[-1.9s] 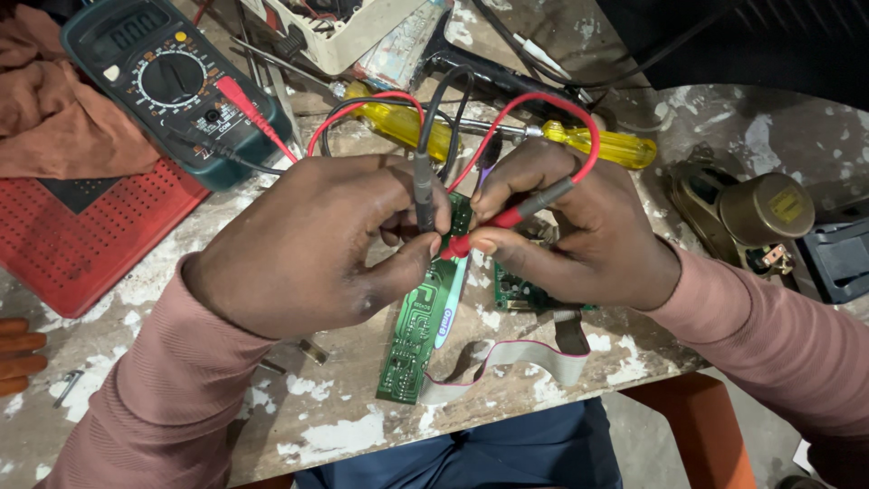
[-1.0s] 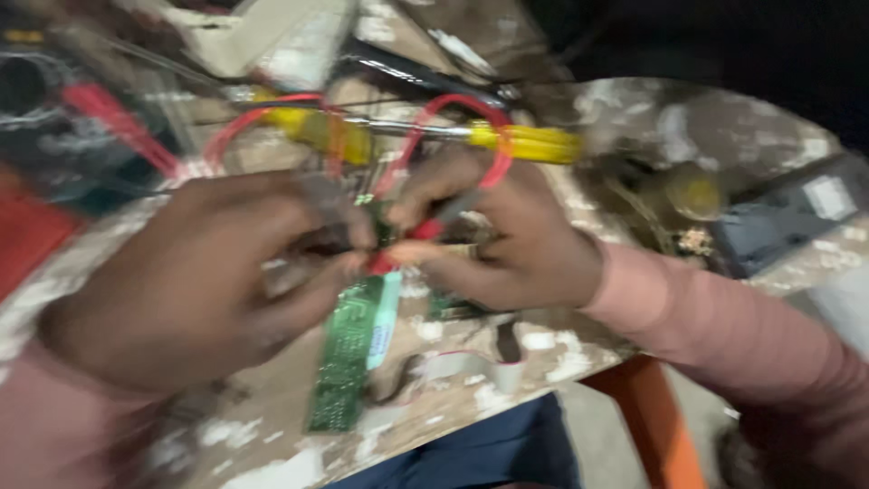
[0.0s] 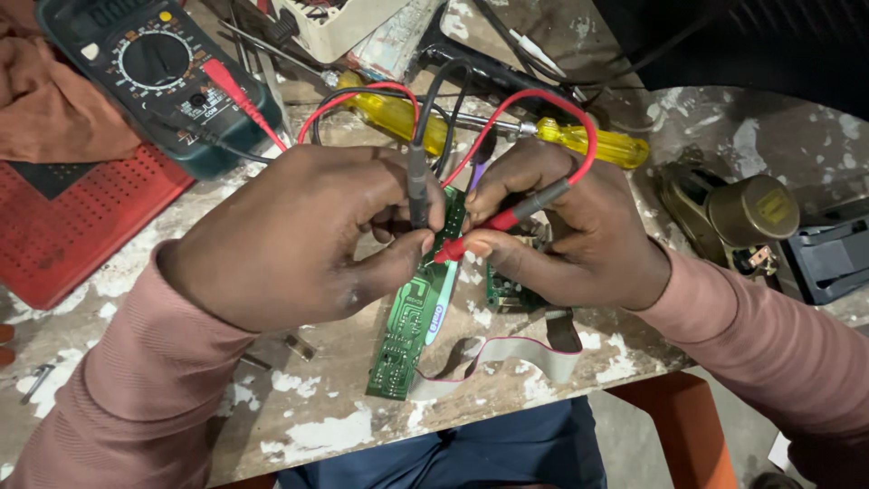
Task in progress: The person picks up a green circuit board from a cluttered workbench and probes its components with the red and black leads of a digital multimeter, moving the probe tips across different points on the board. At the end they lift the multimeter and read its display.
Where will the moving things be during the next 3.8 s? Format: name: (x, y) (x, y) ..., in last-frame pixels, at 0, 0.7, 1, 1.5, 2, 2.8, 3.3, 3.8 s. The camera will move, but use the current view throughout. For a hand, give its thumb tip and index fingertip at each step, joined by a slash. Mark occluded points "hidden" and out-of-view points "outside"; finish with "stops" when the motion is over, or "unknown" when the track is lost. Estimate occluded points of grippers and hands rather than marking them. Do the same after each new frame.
red multimeter probe: (504, 221) (502, 220) (502, 220) (503, 218) (498, 244) (496, 250) stops
left hand: (414, 251)/(429, 220) (415, 254)/(429, 221) (416, 252)/(430, 218) (416, 252)/(430, 218) (403, 278)/(414, 247) (409, 275)/(420, 243) (406, 276)/(417, 245) (410, 276)/(413, 245)
right hand: (475, 246)/(486, 205) (471, 245)/(488, 205) (472, 245)/(486, 204) (471, 245)/(489, 205) (477, 272)/(483, 230) (473, 281)/(479, 235) stops

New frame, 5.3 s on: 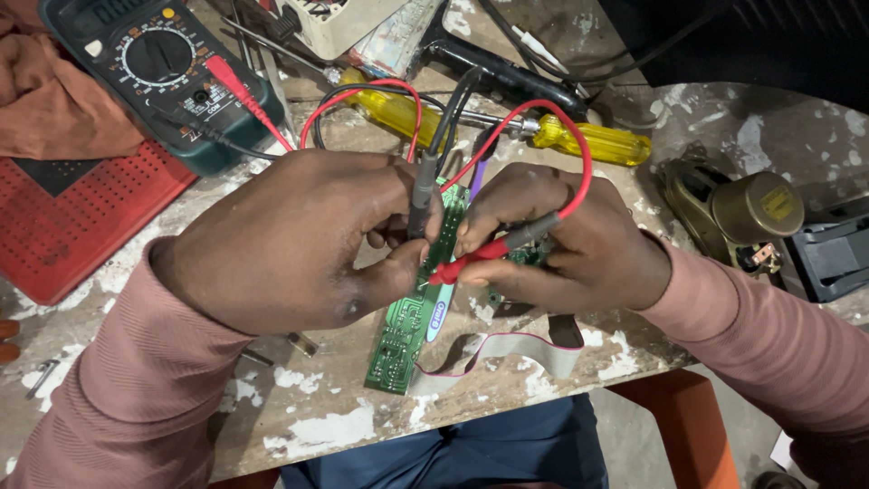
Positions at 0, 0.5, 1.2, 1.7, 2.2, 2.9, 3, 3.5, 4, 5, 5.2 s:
red multimeter probe: (496, 249) (494, 252) (492, 252) (500, 226) (496, 244) (495, 246) (495, 246) (497, 248) (497, 250) stops
right hand: (470, 281)/(474, 236) (473, 284)/(473, 242) (469, 283)/(473, 238) (468, 253)/(487, 212) (470, 273)/(477, 225) (471, 273)/(480, 227) (471, 273)/(481, 227) (469, 277)/(479, 233) (472, 279)/(483, 230) stops

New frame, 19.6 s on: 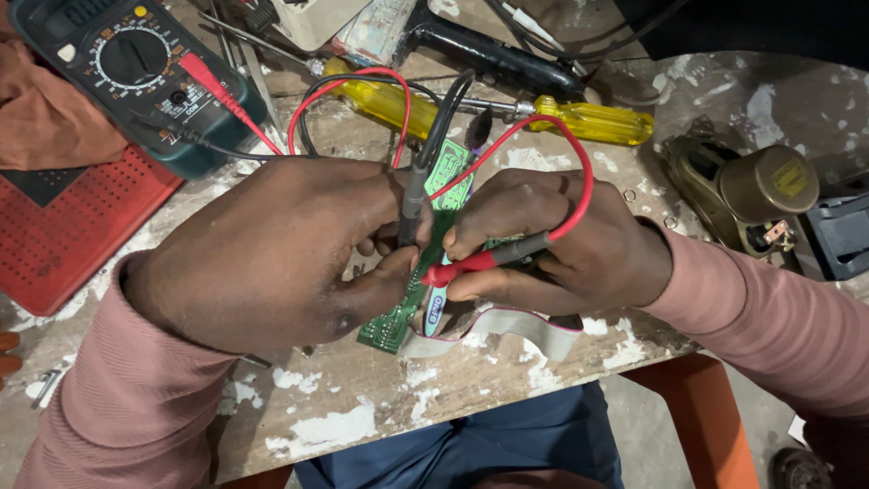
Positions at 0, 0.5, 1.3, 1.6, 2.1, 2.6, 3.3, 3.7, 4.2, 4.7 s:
red multimeter probe: (481, 261) (479, 266) (480, 268) (479, 269) (479, 270) (480, 270) (481, 266) (487, 278) (495, 242) (491, 226)
black multimeter probe: (410, 216) (411, 216) (405, 217) (410, 220) (412, 219) (412, 219) (414, 218) (406, 220) (418, 233) (414, 226)
left hand: (404, 280)/(414, 244) (400, 278)/(410, 243) (401, 277)/(410, 242) (408, 279)/(414, 243) (412, 281)/(415, 244) (412, 279)/(415, 246) (408, 279)/(411, 246) (395, 291)/(414, 256) (398, 299)/(393, 268) (400, 289)/(389, 262)
right hand: (458, 302)/(463, 241) (461, 309)/(463, 252) (461, 309)/(459, 251) (462, 309)/(460, 251) (461, 311)/(460, 253) (460, 311)/(462, 252) (459, 302)/(460, 251) (468, 323)/(479, 266) (483, 274)/(494, 245) (478, 256)/(485, 227)

